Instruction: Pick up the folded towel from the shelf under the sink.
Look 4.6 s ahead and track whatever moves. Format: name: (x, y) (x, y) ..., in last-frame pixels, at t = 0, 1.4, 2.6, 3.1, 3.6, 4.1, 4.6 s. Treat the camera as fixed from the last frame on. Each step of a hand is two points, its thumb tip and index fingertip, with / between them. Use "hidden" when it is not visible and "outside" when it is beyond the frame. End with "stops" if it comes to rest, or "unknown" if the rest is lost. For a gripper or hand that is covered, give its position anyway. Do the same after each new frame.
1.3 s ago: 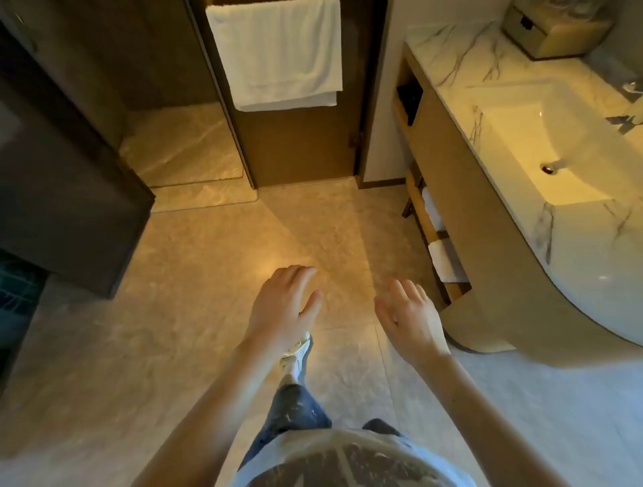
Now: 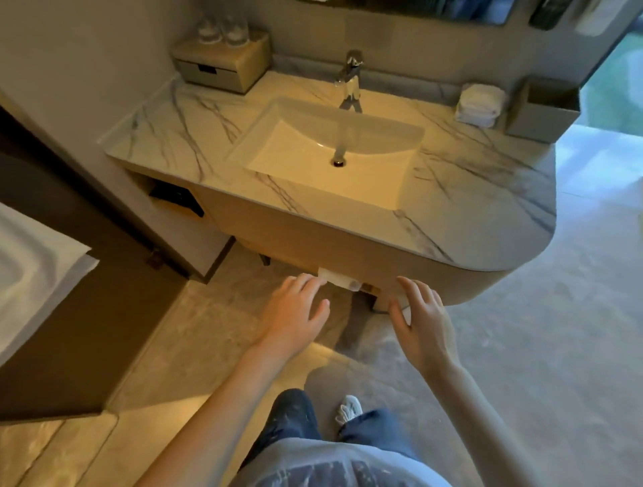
white towel: (339, 279) (339, 279) (340, 279) (341, 286) (330, 303) (295, 328) (243, 242)
left hand: (326, 297)/(326, 280) (324, 307)/(326, 294) (325, 284)/(325, 278) (328, 288)/(326, 275) (316, 311)/(321, 291) (271, 346)/(280, 309) (204, 278)/(203, 208)
right hand: (395, 302)/(399, 281) (340, 308)/(347, 298) (352, 291)/(355, 285) (353, 293)/(356, 293) (339, 317)/(348, 298) (310, 352)/(326, 317) (293, 293)/(305, 224)

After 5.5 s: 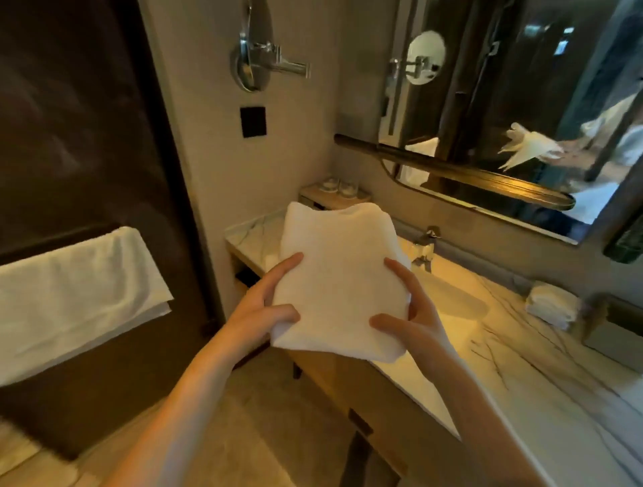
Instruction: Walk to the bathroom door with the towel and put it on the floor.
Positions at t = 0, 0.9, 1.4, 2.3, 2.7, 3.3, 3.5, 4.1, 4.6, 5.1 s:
white towel: (341, 281) outside hidden hidden hidden hidden hidden hidden hidden hidden
right hand: (371, 316)/(388, 262) outside unknown

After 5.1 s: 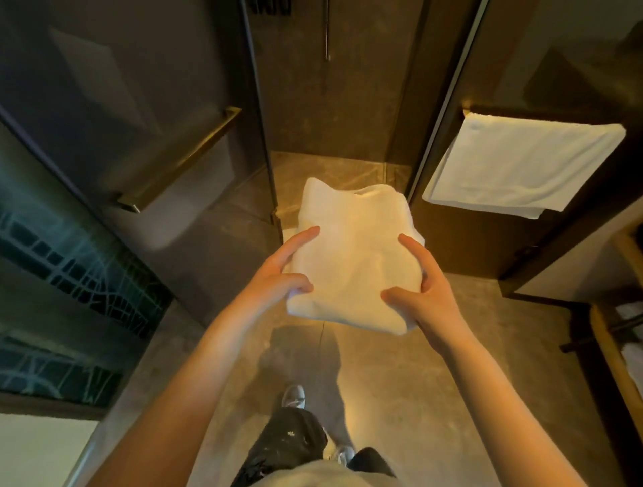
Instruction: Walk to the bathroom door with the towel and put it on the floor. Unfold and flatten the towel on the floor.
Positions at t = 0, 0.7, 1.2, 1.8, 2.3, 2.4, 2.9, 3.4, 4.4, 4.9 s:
white towel: (355, 257) (335, 190) (342, 243) (337, 283) (338, 293) (338, 294) (337, 292) stops
left hand: (313, 281)/(322, 229) (308, 213)/(315, 179) (325, 260)/(327, 238) (327, 292)/(329, 276) (329, 296)/(328, 281) (334, 294)/(333, 281) (334, 293)/(332, 283) (325, 292)/(322, 281) (332, 294)/(334, 280) (336, 294)/(337, 287)
right hand: (381, 291)/(400, 238) (350, 214)/(361, 184) (354, 257)/(358, 236) (345, 293)/(348, 279) (345, 293)/(352, 283) (342, 291)/(347, 281) (338, 291)/(342, 282) (336, 297)/(338, 287) (330, 272)/(328, 273) (343, 276)/(337, 279)

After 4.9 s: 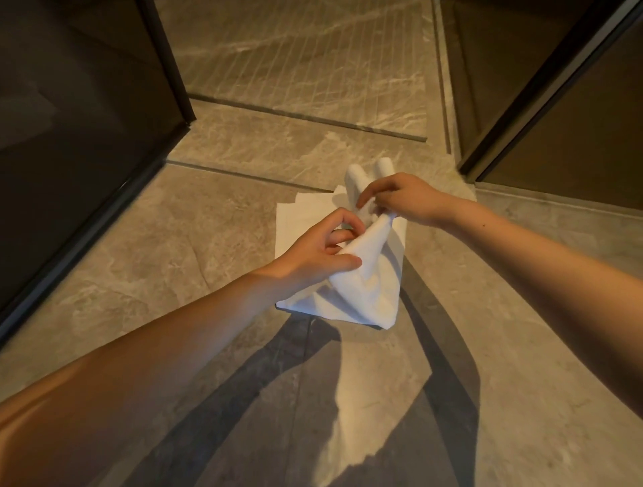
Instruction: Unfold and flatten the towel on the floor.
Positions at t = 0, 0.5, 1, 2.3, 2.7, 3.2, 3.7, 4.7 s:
white towel: (344, 256) (373, 253) (387, 264) (359, 292) (294, 288) (226, 284) (225, 287) (222, 289)
left hand: (358, 263)/(362, 238) (437, 263)/(436, 243) (374, 269)/(382, 243) (343, 293)/(358, 268) (275, 294)/(282, 263) (203, 288)/(208, 260) (180, 262)/(166, 254) (188, 291)/(205, 244)
right hand: (379, 201)/(356, 209) (449, 221)/(435, 201) (483, 265)/(482, 243) (382, 283)/(390, 253) (308, 278)/(310, 244) (236, 272)/(237, 240) (238, 270)/(234, 237) (223, 229)/(212, 216)

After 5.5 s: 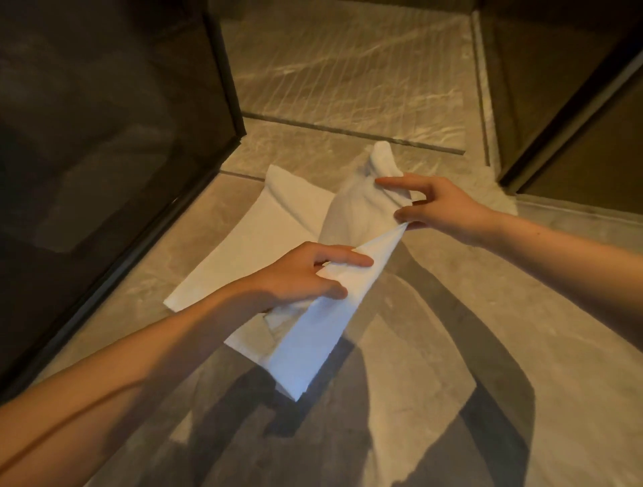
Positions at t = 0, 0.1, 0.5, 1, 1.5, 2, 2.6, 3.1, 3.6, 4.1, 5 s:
white towel: (304, 267) (318, 276) (362, 292) (368, 298) (397, 341) (416, 341) (427, 343) (426, 341) (427, 339) (438, 331) (433, 333)
left hand: (346, 290)/(374, 258) (381, 297)/(410, 267) (464, 320)/(483, 299) (346, 278)/(356, 253) (394, 319)/(384, 318) (374, 319)/(380, 292) (384, 314)/(393, 287) (385, 313)/(394, 287) (385, 315)/(395, 289) (460, 277)/(444, 257) (437, 295)/(425, 245)
right hand: (393, 213)/(375, 180) (426, 220)/(407, 187) (509, 268)/(486, 244) (408, 296)/(420, 262) (421, 280)/(412, 254) (433, 323)/(417, 290) (503, 280)/(500, 254) (514, 270)/(520, 258) (507, 253)/(504, 247) (450, 229)/(461, 225) (424, 222)/(436, 219)

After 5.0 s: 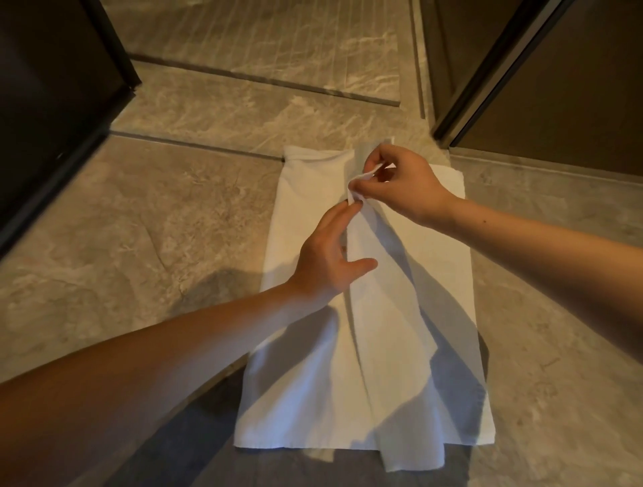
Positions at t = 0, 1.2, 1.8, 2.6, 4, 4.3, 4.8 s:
white towel: (367, 301) (327, 299) (273, 292) (343, 305) (299, 280) stops
left hand: (370, 261)/(355, 208) (192, 243)/(191, 184) (109, 263)/(105, 219) (267, 286)/(280, 258) (190, 214)/(198, 187) (189, 202)/(188, 176) (177, 196)/(174, 168)
right hand: (352, 182)/(366, 178) (201, 111)/(198, 80) (188, 204)/(180, 183) (375, 267)/(371, 236) (263, 219)/(263, 192) (262, 213)/(262, 187) (249, 206)/(250, 179)

